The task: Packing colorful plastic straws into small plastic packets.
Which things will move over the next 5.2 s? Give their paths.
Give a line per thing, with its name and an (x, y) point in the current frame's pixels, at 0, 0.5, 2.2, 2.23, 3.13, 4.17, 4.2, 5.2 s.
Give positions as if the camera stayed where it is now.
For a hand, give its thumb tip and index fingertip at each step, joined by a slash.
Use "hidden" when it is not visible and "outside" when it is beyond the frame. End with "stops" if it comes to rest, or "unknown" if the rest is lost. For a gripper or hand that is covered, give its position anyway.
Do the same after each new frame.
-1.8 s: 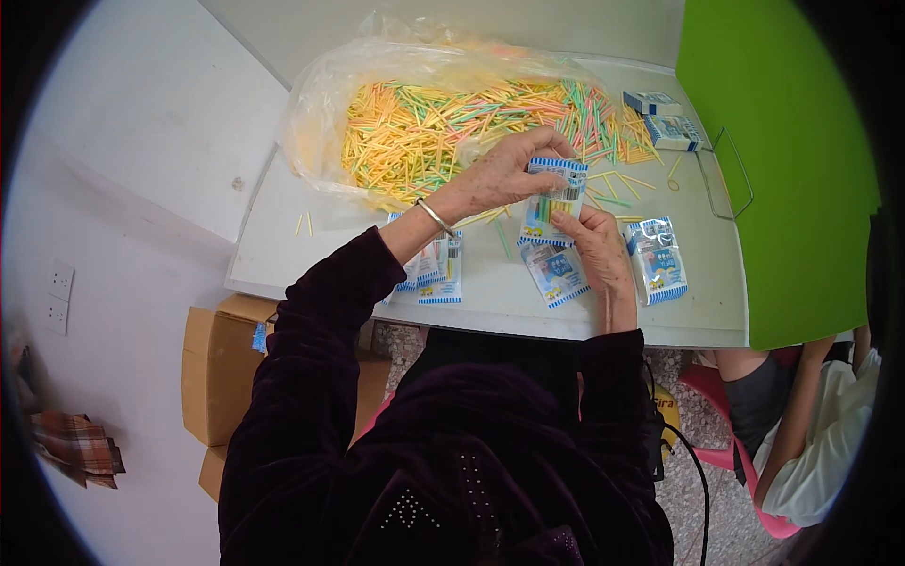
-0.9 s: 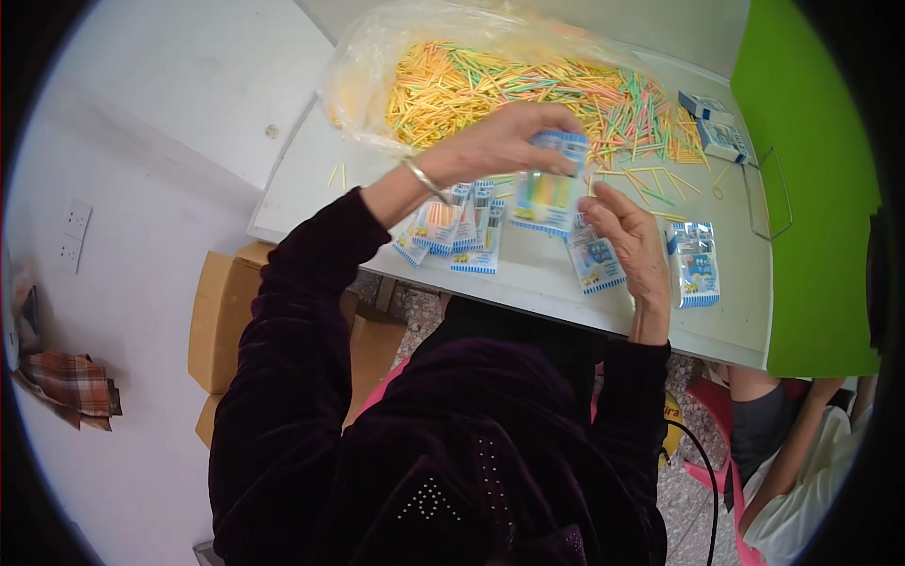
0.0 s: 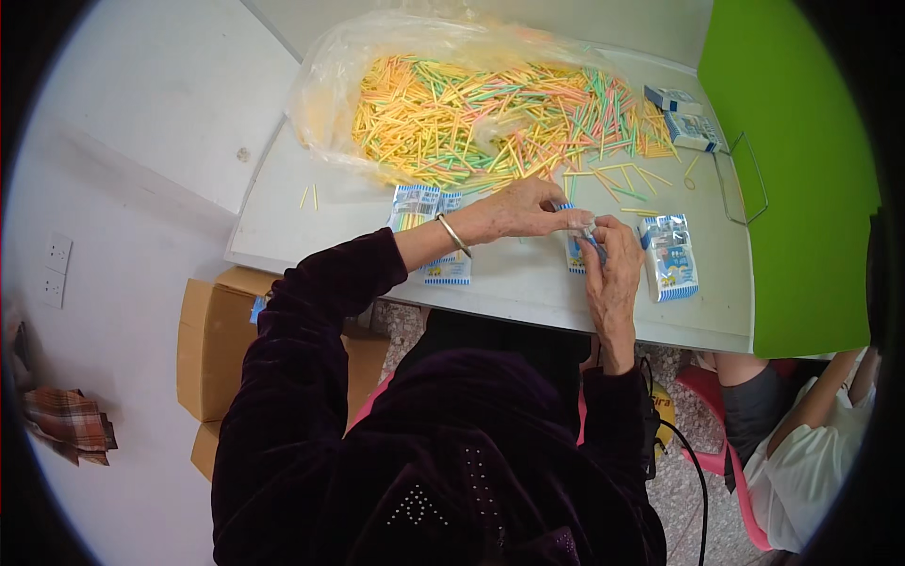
blue and white straw packet: (584, 241) (563, 238) (555, 241) (556, 241) (598, 143) (590, 132) (589, 133) (567, 191)
small bunch of colorful straws: hidden hidden hidden hidden (512, 95) (530, 105) (531, 105) (555, 107)
left hand: (574, 228)/(561, 216) (555, 215)/(564, 200) (579, 139)/(595, 127) (577, 141)/(591, 129) (511, 77)/(526, 85) (538, 91)/(547, 101) (537, 89)/(546, 99) (572, 83)/(581, 116)
right hand: (587, 244)/(598, 236) (575, 231)/(573, 226) (572, 230)/(579, 241) (572, 230)/(579, 242) (599, 146)/(592, 135) (604, 134)/(605, 123) (605, 136)/(606, 126) (577, 184)/(570, 192)

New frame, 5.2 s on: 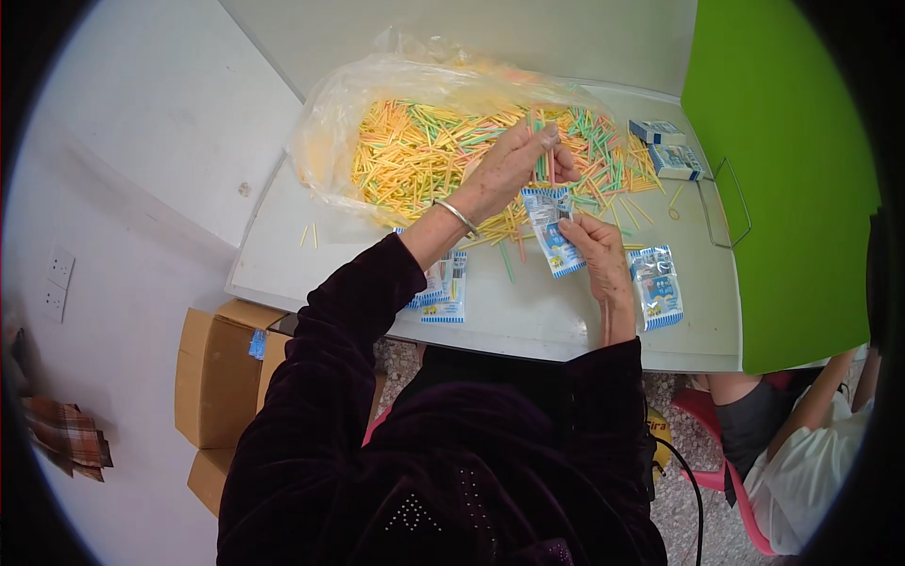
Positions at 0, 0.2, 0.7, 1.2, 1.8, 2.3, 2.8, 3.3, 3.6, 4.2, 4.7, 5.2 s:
blue and white straw packet: (554, 231) (556, 237) (560, 249) (562, 240) (552, 226) (552, 224) (553, 233) (464, 236) (422, 259) (444, 260) (467, 264) (467, 272)
small bunch of colorful straws: (542, 151) (541, 157) (555, 176) (556, 184) (554, 233) (551, 232) (552, 240) (464, 246) (426, 263) hidden hidden hidden
stack of filled straw packets: (438, 284) (438, 284) (438, 284) (438, 284) (438, 284) (438, 284) (438, 284) (438, 284) (438, 284) (440, 273) (455, 267) (457, 262)
left hand: (557, 128)/(566, 158) (551, 129)/(563, 166) (573, 160)/(579, 190) (567, 167)/(576, 180) (556, 202)/(570, 179) (556, 215)/(574, 185) (556, 226)/(571, 189) (467, 230)/(477, 200) (403, 258)/(395, 228) (436, 269)/(417, 244) (455, 272)/(416, 234) (463, 283)/(420, 217)
right hand: (564, 223)/(558, 231) (565, 230)/(557, 236) (566, 237)/(557, 242) (571, 229)/(560, 224) (572, 219)/(561, 210) (554, 237)/(546, 232) (548, 246)/(543, 245) (499, 262)/(496, 262) (459, 277)/(481, 284) (448, 267)/(472, 246) (465, 256)/(464, 239) (467, 271)/(483, 224)

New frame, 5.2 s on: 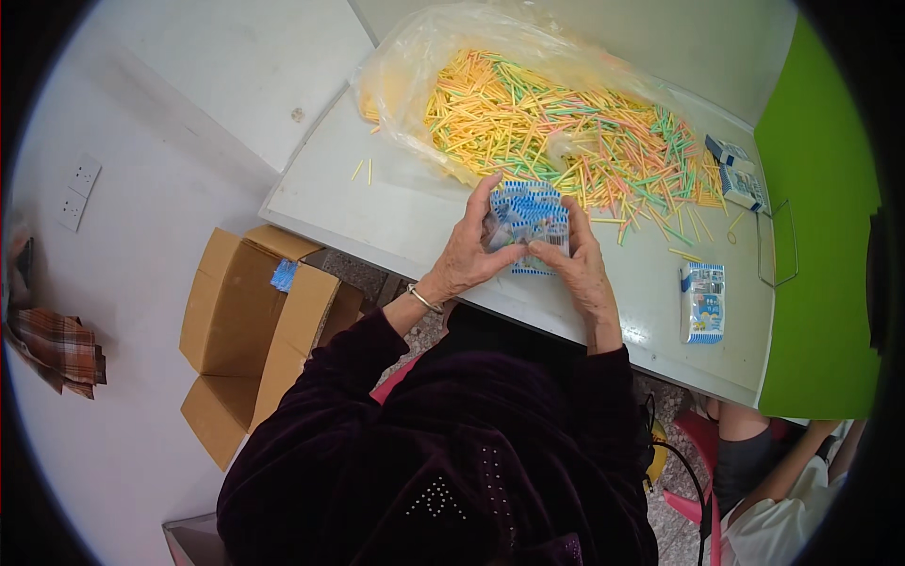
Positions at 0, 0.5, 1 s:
blue and white straw packet: (533, 241) (532, 249) (543, 258)
stack of filled straw packets: (526, 228) (525, 236) (541, 245)
left hand: (526, 251)/(495, 173) (527, 261)/(500, 190) (540, 280)/(514, 188)
right hand: (535, 239)/(556, 196) (533, 248)/(542, 209) (536, 246)/(549, 203)

